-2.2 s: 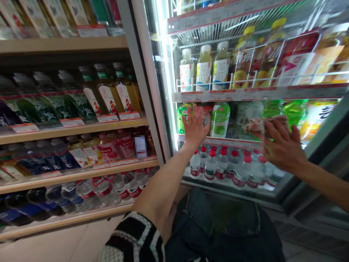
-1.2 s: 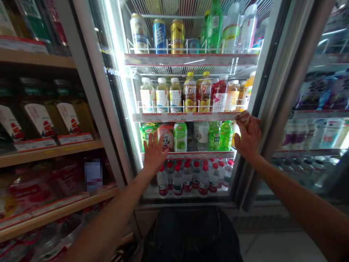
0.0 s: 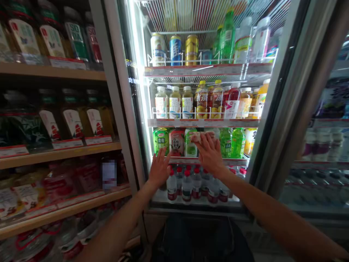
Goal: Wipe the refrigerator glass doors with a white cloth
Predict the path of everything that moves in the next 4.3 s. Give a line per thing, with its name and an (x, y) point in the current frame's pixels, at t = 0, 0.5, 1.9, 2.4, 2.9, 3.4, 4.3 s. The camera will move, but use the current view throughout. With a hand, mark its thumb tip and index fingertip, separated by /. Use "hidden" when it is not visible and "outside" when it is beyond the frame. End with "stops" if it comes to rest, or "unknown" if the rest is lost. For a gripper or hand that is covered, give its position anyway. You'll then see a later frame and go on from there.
off-white patterned cleaning cloth: (200, 138) (185, 150) (208, 109) (252, 86) (239, 84) (213, 82) (232, 51)
left hand: (168, 166)/(171, 154) (161, 165)/(162, 152) (178, 140)/(173, 127) (183, 120)/(176, 105) (181, 120)/(175, 105) (176, 104)/(168, 88) (175, 106)/(168, 89)
right hand: (200, 161)/(193, 149) (187, 162)/(180, 152) (205, 127)/(201, 115) (234, 107)/(235, 94) (231, 104)/(230, 90) (217, 92)/(214, 77) (216, 76)/(216, 61)

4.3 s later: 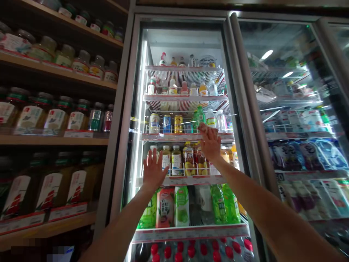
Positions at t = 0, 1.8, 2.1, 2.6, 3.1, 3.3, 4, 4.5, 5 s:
off-white patterned cleaning cloth: (205, 130) (211, 148) (213, 149) (204, 180) (199, 174) (189, 168) (184, 158) (169, 153) (190, 165)
right hand: (197, 143)/(195, 133) (204, 167)/(204, 155) (209, 167)/(209, 157) (208, 192)/(200, 179) (201, 192)/(193, 182) (190, 185)/(183, 176) (214, 177)/(213, 165) (213, 180)/(215, 166) (212, 180)/(215, 166)

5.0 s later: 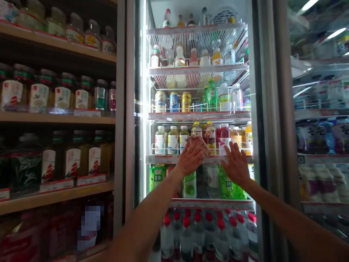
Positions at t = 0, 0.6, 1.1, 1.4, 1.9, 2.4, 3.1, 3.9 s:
off-white patterned cleaning cloth: (198, 144) (175, 135) (169, 136) (182, 140) (165, 136) (176, 139) (156, 140) (153, 143)
left hand: (199, 156)/(203, 146) (183, 148)/(186, 137) (180, 147)/(180, 135) (187, 153)/(191, 143) (176, 146)/(176, 134) (181, 150)/(183, 139) (167, 151)/(169, 140) (164, 155)/(165, 144)

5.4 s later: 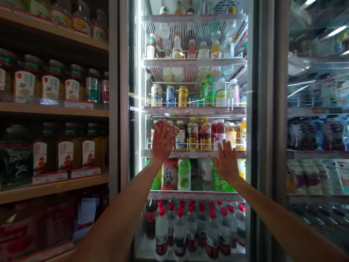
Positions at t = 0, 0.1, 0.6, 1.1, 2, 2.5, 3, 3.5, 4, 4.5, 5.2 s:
off-white patterned cleaning cloth: (166, 128) (175, 130) (185, 140) (181, 127) (166, 128) (173, 146) (154, 141) (154, 149) (176, 146) (175, 129) (191, 124)
left hand: (175, 140)/(177, 130) (179, 143)/(182, 133) (183, 151)/(189, 142) (187, 140)/(190, 131) (175, 141)/(176, 130) (172, 155)/(177, 145) (162, 153)/(165, 143) (158, 161)/(162, 150) (179, 157)/(182, 145) (158, 155)/(152, 140) (161, 153)/(152, 140)

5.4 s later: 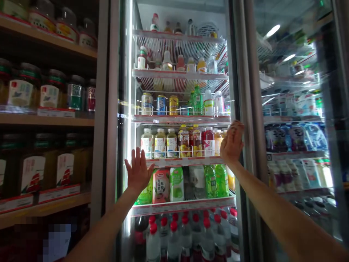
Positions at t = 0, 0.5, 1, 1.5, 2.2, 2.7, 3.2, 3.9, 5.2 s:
off-white patterned cleaning cloth: (236, 129) (240, 133) (218, 135) (199, 142) (226, 142) (206, 153) (197, 151) (228, 166) (179, 198)
right hand: (223, 139)/(227, 128) (223, 145)/(229, 132) (207, 152)/(210, 139) (202, 159)/(199, 146) (215, 159)/(219, 146) (210, 169)/(208, 156) (200, 167)/(195, 155) (228, 184)/(225, 171) (189, 214)/(176, 202)

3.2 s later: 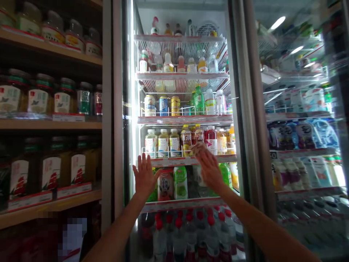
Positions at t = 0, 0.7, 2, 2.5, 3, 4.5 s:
off-white patterned cleaning cloth: (199, 149) (230, 164) (183, 195) (165, 198) (141, 181) (211, 179)
left hand: (160, 167)/(148, 154) (162, 178)/(152, 165) (149, 209)/(148, 193) (133, 216)/(134, 199) (122, 213)/(119, 197) (175, 190)/(175, 175)
right hand: (203, 166)/(197, 153) (230, 182)/(227, 169) (192, 210)/(180, 199) (172, 209)/(159, 199) (149, 201)/(137, 189) (214, 191)/(206, 179)

